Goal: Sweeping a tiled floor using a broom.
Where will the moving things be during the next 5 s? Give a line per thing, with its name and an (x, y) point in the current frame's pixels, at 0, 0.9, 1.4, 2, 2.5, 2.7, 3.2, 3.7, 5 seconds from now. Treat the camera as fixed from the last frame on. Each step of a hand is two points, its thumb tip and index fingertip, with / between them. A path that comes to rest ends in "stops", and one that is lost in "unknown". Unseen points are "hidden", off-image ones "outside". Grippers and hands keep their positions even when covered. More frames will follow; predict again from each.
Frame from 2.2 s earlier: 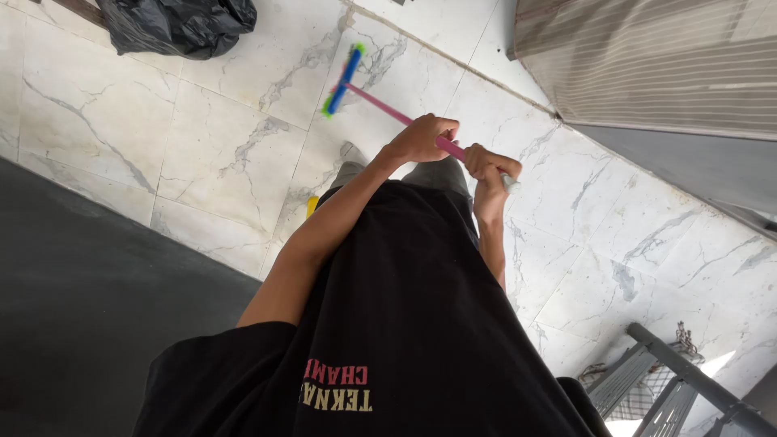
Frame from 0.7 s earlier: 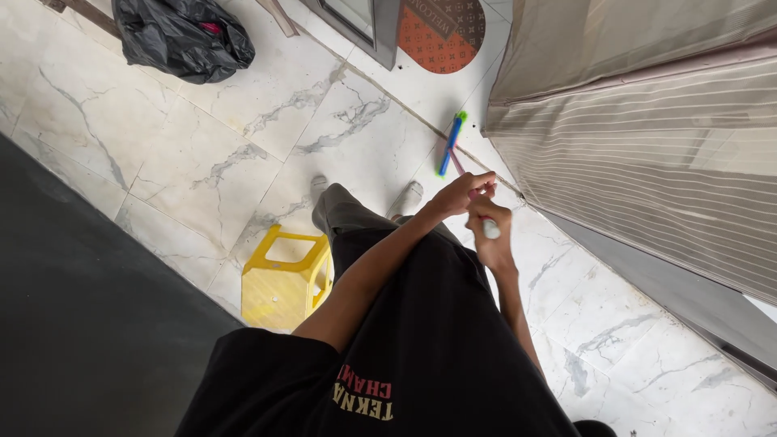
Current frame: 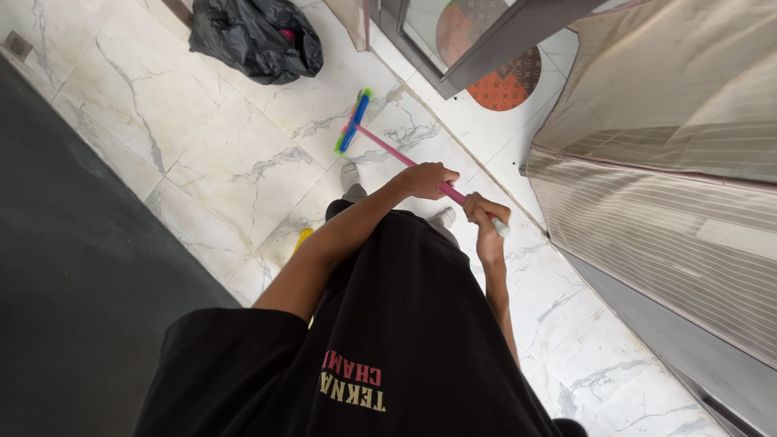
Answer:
pink-handled broom with green bristles: (398, 155) (366, 123) (396, 124) (329, 118) (223, 162) (194, 163) (285, 99) (307, 144) (557, 182)
left hand: (446, 192)/(445, 186) (405, 161)/(401, 157) (433, 158)/(426, 156) (378, 166)/(374, 160) (268, 170)/(261, 168) (227, 178)/(231, 182) (298, 110)/(301, 122) (342, 175)/(331, 175) (542, 205)/(534, 204)
right hand: (470, 214)/(477, 224) (385, 173)/(388, 182) (397, 171)/(400, 176) (344, 192)/(347, 201) (158, 201)/(199, 214) (147, 218)/(184, 216) (239, 162)/(255, 157) (260, 224)/(282, 226) (482, 197)/(486, 206)

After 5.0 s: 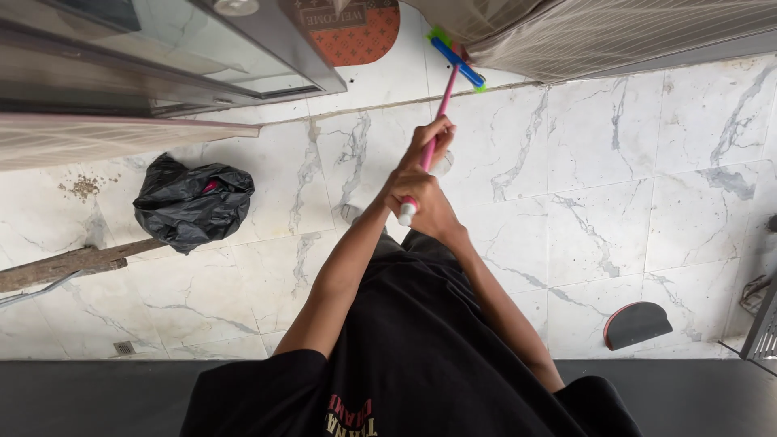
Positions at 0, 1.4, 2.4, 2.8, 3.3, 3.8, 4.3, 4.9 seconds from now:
pink-handled broom with green bristles: (441, 114) (320, 183) (291, 166) (381, 165) (448, 129) (439, 80) outside outside
beige striped mesh door curtain: (607, 30) (607, 30) (607, 30) (607, 30) outside (660, 80) (689, 174) hidden
left hand: (459, 130)/(453, 136) (327, 202)/(319, 202) (290, 175)/(283, 177) outside outside outside (658, 22)/outside outside
right hand: (393, 202)/(401, 207) (262, 250)/(279, 254) (217, 236)/(229, 235) (402, 199)/(417, 210) (465, 136)/(482, 151) (475, 120)/(486, 118) outside outside

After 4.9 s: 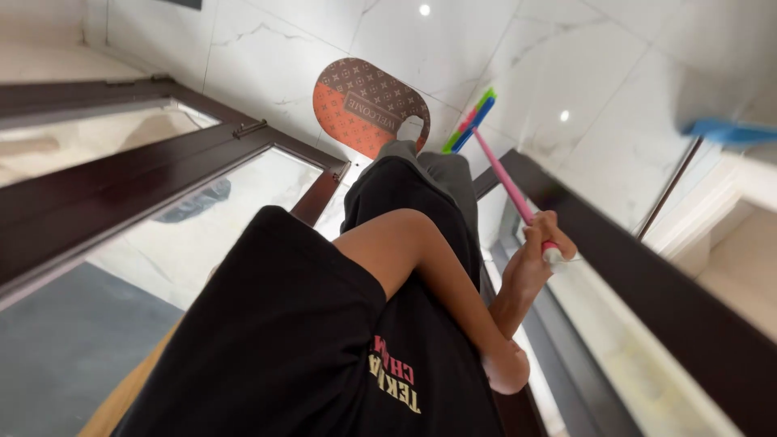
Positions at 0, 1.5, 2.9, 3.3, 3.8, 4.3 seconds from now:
pink-handled broom with green bristles: (505, 180) outside outside outside outside outside
left hand: (540, 354)/(549, 355) outside outside outside outside outside
right hand: (526, 226)/(530, 242) outside outside outside outside outside

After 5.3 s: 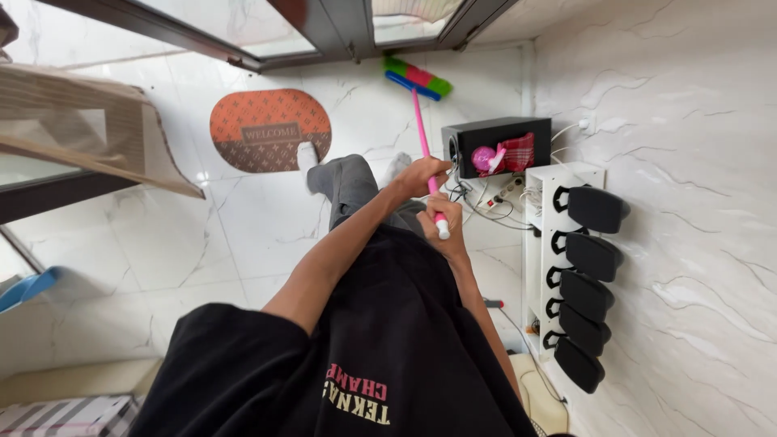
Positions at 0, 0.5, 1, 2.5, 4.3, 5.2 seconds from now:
pink-handled broom with green bristles: (424, 140) (363, 134) (337, 146) (268, 142) (479, 133) (318, 200)
left hand: (445, 179)/(443, 174) (399, 173)/(392, 170) (372, 175)/(363, 173) (303, 164)/(299, 164) unknown
right hand: (420, 213)/(436, 220) (377, 230)/(395, 229) (344, 211)/(360, 217) (240, 219)/(247, 217) (469, 145)/(481, 155) (327, 212)/(335, 206)

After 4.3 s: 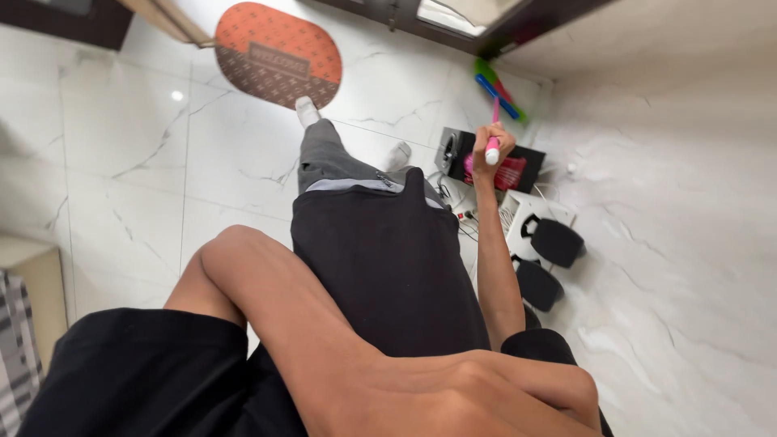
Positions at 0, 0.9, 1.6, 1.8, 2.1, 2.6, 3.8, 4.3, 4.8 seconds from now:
pink-handled broom with green bristles: (495, 118) (317, 116) (200, 49) (227, 66) (221, 102) (296, 76) (376, 249) (411, 263) (328, 255)
right hand: (481, 126)/(488, 141) (322, 133)/(332, 130) (229, 95)/(236, 102) (220, 112)/(233, 110) (206, 150)/(208, 140) (281, 112)/(285, 110) (325, 241)/(331, 244) (352, 247)/(363, 259) (264, 267)/(279, 263)

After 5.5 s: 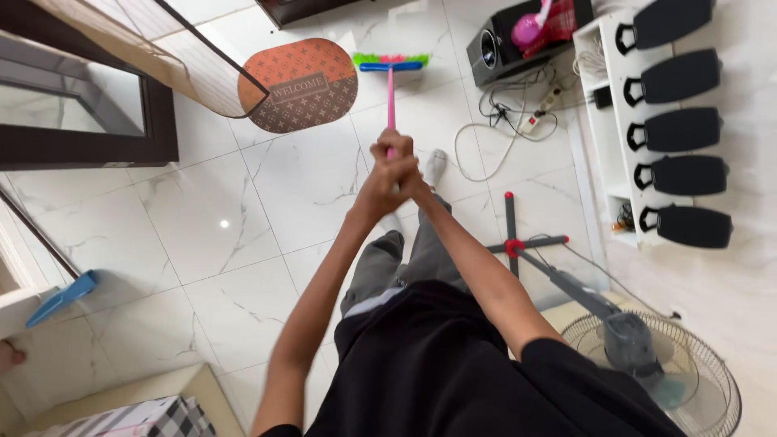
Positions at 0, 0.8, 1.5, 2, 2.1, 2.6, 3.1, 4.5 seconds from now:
pink-handled broom with green bristles: (391, 112) (366, 156) (380, 190) (368, 173) (376, 181) (434, 195) (490, 191) (396, 189)
left hand: (416, 183)/(414, 176) (409, 232)/(399, 233) (440, 241)/(438, 228) (418, 233)/(417, 223) (430, 243)/(428, 236) (523, 254)/(515, 249) (582, 299)/(585, 287) (460, 220)/(455, 223)
right hand: (369, 158)/(379, 160) (355, 196)/(361, 190) (390, 226)/(395, 219) (383, 205)/(389, 199) (392, 215)/(396, 209) (458, 224)/(465, 218) (499, 227)/(508, 231) (411, 206)/(419, 202)

